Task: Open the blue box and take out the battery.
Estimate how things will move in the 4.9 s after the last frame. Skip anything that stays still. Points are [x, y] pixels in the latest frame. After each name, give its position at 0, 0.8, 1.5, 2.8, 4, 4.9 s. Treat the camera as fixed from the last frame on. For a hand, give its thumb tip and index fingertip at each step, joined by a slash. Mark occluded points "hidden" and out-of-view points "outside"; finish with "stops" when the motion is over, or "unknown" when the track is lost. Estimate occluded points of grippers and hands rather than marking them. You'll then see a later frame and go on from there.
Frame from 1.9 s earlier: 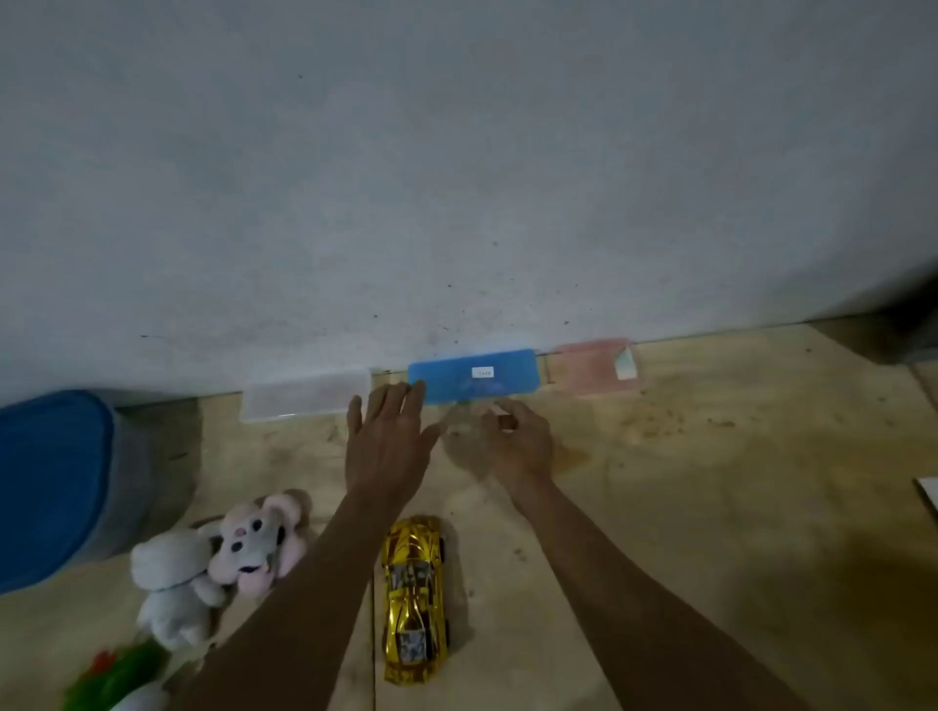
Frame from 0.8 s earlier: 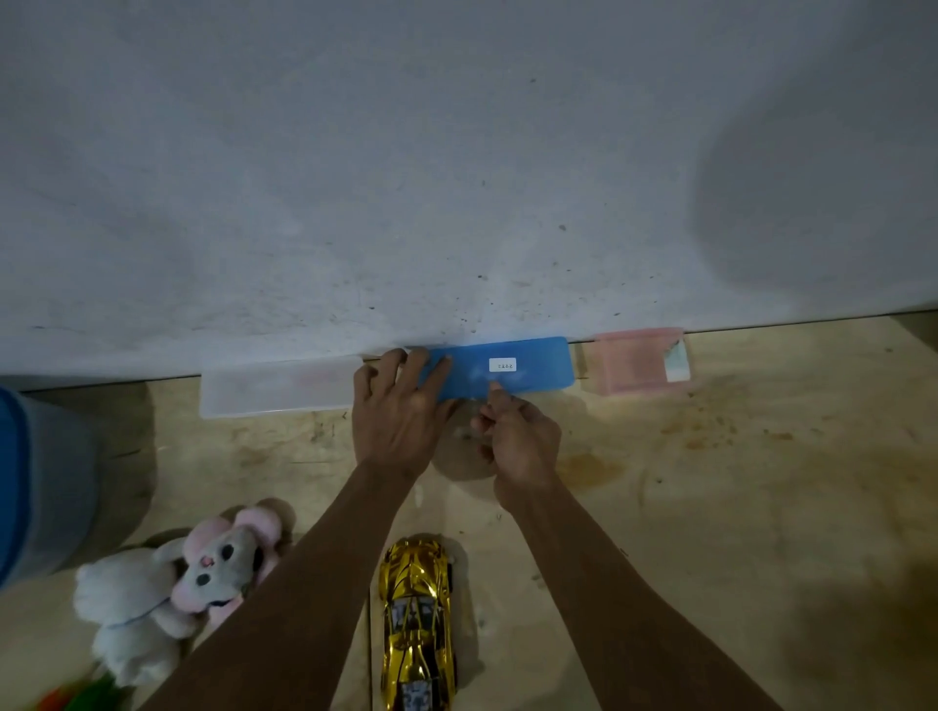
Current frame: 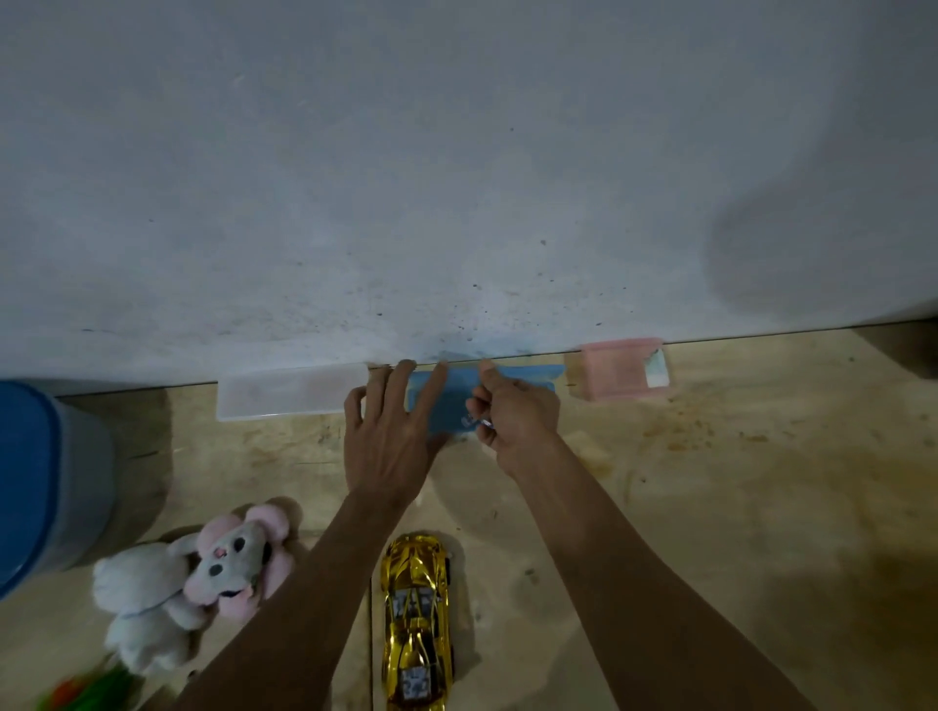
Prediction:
bunch of three blue batteries: hidden [474, 420] [500, 398] hidden [511, 469] [511, 469]
left hand: [443, 439]/[428, 365] [442, 436]/[420, 349] [442, 432]/[421, 346] [443, 430]/[422, 345] [442, 428]/[424, 345] [442, 413]/[431, 379]
right hand: [480, 361]/[477, 387] [475, 424]/[488, 409] [477, 387]/[503, 396] [471, 466]/[479, 440] [497, 440]/[507, 409] [522, 397]/[527, 377]

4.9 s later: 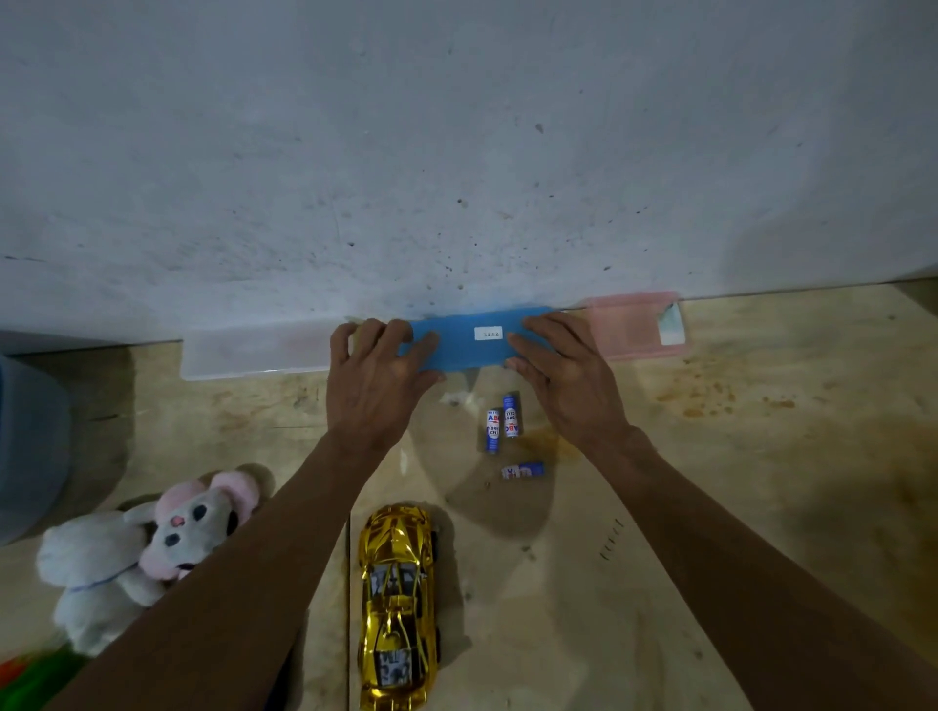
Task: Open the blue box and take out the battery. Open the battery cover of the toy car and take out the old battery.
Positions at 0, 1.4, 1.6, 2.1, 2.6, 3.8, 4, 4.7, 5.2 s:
gold toy car: [397, 607] [397, 607] [397, 607] [397, 607] [397, 607] [397, 607] [397, 607] outside outside
red and clear screwdriver: hidden hidden hidden [236, 370] [244, 366] [470, 463] [549, 539] [691, 650] outside
left hand: [428, 372]/[416, 336] [232, 387]/[211, 345] [232, 382]/[210, 342] [228, 399]/[183, 328] [219, 398]/[167, 315] [337, 539]/[306, 445] [454, 636]/[425, 545] outside/[492, 646] outside
right hand: [517, 356]/[523, 334] [255, 357]/[237, 383] [244, 352]/[233, 381] [227, 324]/[219, 352] [248, 359]/[255, 354] [482, 437]/[541, 391] [561, 505]/[619, 458] [690, 589]/[766, 540] unknown

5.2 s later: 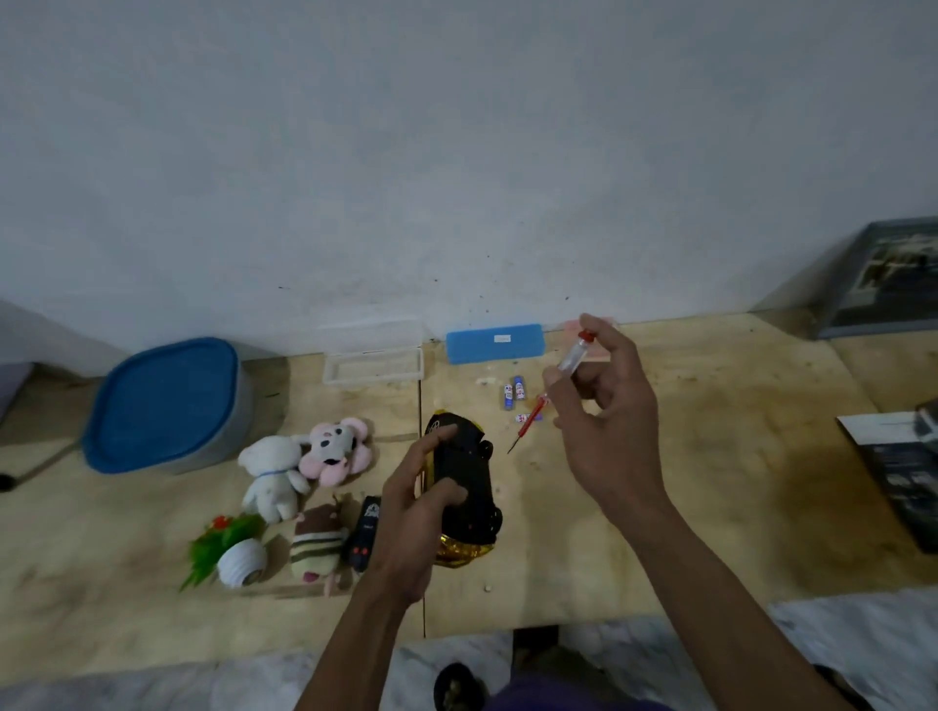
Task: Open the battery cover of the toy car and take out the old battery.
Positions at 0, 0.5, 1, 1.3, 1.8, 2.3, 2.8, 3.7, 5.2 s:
gold toy car: [462, 487] [386, 587] [405, 569] [420, 572] [416, 583] [397, 587] [385, 593] [377, 615] [364, 604]
red and clear screwdriver: [553, 388] [435, 474] [446, 465] [473, 462] [459, 475] [419, 479] [396, 489] [379, 519] [404, 523]
black battery cover: [465, 481] [398, 564] [413, 547] [428, 549] [425, 556] [406, 559] [394, 564] [386, 583] [372, 577]
left hand: [466, 496]/[464, 431] [415, 591]/[400, 476] [432, 540]/[406, 454] [445, 543]/[421, 455] [443, 553]/[417, 464] [431, 558]/[401, 465] [415, 564]/[383, 472] [411, 586]/[375, 492] [402, 608]/[369, 481]
right hand: [554, 368]/[581, 319] [438, 448]/[462, 383] [447, 441]/[495, 366] [470, 443]/[526, 369] [461, 457]/[493, 380] [428, 447]/[453, 362] [400, 452]/[418, 368] [384, 470]/[399, 392] [365, 532]/[364, 534]

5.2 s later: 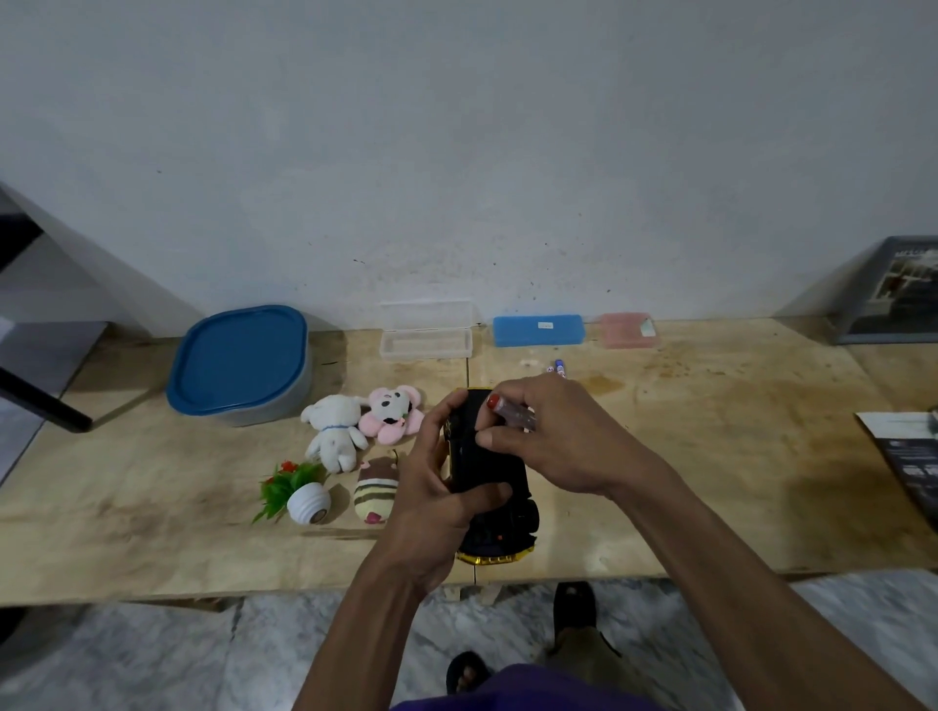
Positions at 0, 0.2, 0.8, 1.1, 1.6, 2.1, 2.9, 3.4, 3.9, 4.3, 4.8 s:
gold toy car: [491, 476] [488, 480] [499, 475] [510, 439] [510, 399] [506, 394] [531, 399] [531, 401] [542, 378] stops
red and clear screwdriver: [520, 419] [523, 430] [556, 415] [614, 351] [580, 403] [578, 398] [592, 447] [593, 443] [629, 339] stops
black battery cover: [488, 466] [486, 469] [498, 457] [552, 382] [552, 443] [556, 440] [556, 440] [556, 440] [556, 440] [556, 440] hidden
blue AA battery: hidden hidden hidden [505, 421] [505, 386] [502, 381] [527, 385] [524, 387] [536, 365] [534, 358] [543, 348]
blue AA battery: hidden hidden hidden [506, 434] [508, 396] [504, 390] [529, 395] [527, 396] [539, 375] stops
blue AA battery: hidden hidden hidden [508, 444] [510, 405] [506, 399] [531, 402] [530, 405] [543, 387] stops
left hand: [510, 495]/[477, 397] [506, 501]/[475, 403] [517, 496]/[487, 402] [529, 454]/[495, 378] [531, 414]/[491, 356] [523, 407]/[488, 352] [553, 411]/[512, 356] [548, 415]/[509, 356] [555, 407]/[524, 328] [550, 405]/[518, 323] [566, 399]/[524, 326]
right hand: [481, 431]/[481, 431] [490, 433]/[471, 429] [514, 437]/[511, 437] [570, 372]/[568, 372] [558, 443]/[561, 441] [573, 434]/[566, 435] [579, 451]/[592, 452] [579, 443]/[593, 445] [564, 357]/[548, 357] [570, 357]/[555, 356] [544, 347]/[549, 339]

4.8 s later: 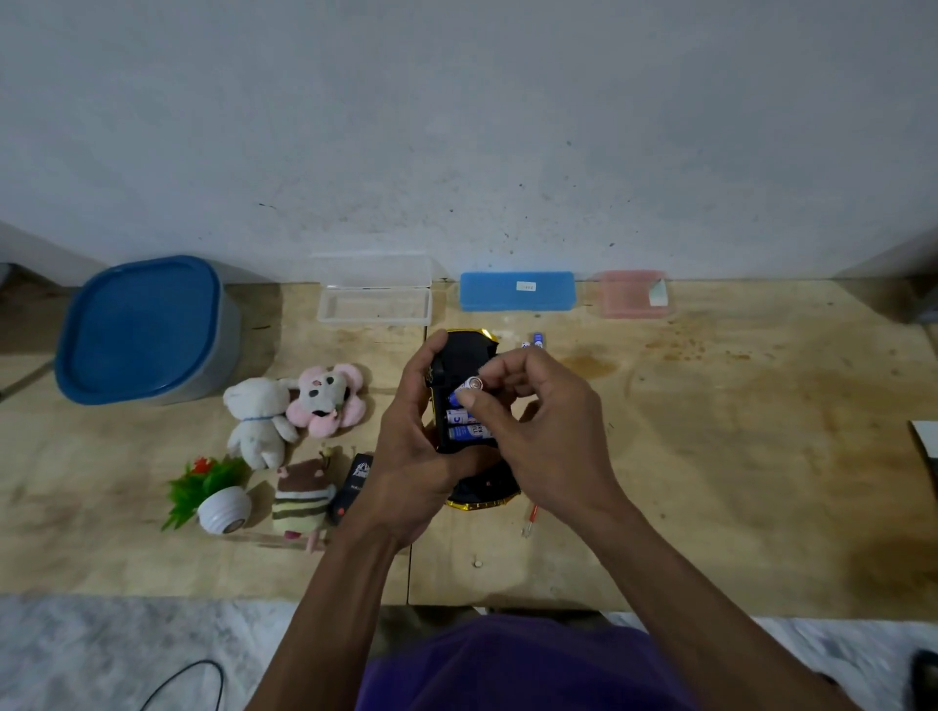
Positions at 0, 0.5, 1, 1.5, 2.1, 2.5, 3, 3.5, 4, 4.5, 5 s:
gold toy car: [471, 419] [473, 415] [478, 413] [483, 414] [479, 408] [468, 401] [463, 390] [463, 402] [469, 415] [435, 461] [448, 467]
blue AA battery: [466, 390] [539, 399] hidden hidden [526, 373] hidden hidden hidden hidden hidden hidden
blue AA battery: [462, 416] [470, 410] [472, 413] [474, 416] [469, 377] hidden hidden hidden hidden hidden hidden
blue AA battery: [469, 432] [472, 426] hidden hidden [479, 419] [468, 410] [465, 401] [467, 402] [462, 404] [575, 401] hidden
left hand: [498, 460]/[453, 341] [494, 466]/[453, 335] [510, 474]/[474, 335] [508, 474]/[476, 336] [496, 460]/[461, 327] [488, 454]/[444, 321] [484, 445]/[439, 312] [490, 451]/[437, 325] [495, 466]/[451, 339] [458, 507]/[413, 395] [462, 506]/[439, 413]
right hand: [469, 390]/[478, 376] [515, 351]/[498, 352] [465, 410]/[471, 411] [469, 419]/[469, 420] [469, 379]/[467, 385] [518, 373]/[503, 395] [508, 398]/[486, 403] [492, 394]/[490, 396] [461, 404]/[465, 393] [538, 356]/[549, 373] [555, 428]/[546, 457]

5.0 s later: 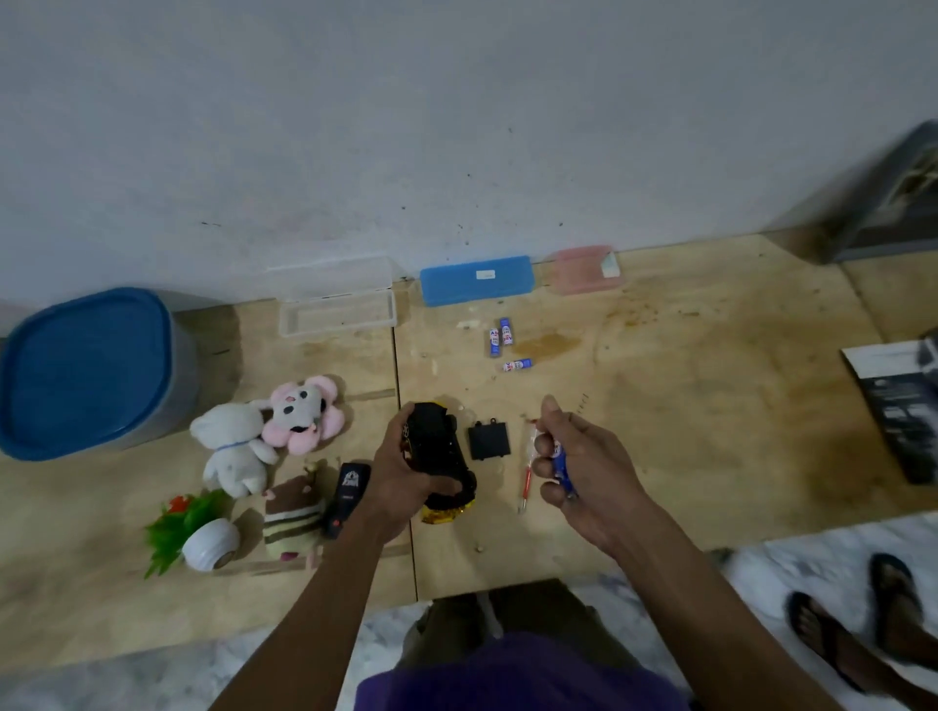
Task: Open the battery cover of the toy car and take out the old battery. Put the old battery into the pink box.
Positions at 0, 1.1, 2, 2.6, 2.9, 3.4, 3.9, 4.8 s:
pink plastic box: [585, 270] [585, 270] [592, 265] [605, 259] [600, 256] [598, 254] [608, 261] [599, 267]
gold toy car: [438, 462] [413, 461] stops
left hand: [460, 495]/[422, 409] [522, 371]/[486, 325] [580, 293]/[566, 274] [587, 293]/[572, 249] [591, 291]/[577, 230] [592, 296]/[578, 227] [589, 296]/[581, 253] [583, 285]/[581, 263]
right hand: [541, 401]/[536, 430] [642, 302]/[649, 320] [600, 282]/[601, 292] [617, 252]/[616, 260] [624, 242]/[619, 230] [610, 264]/[602, 260] [627, 264]/[622, 245] [624, 297]/[611, 269]

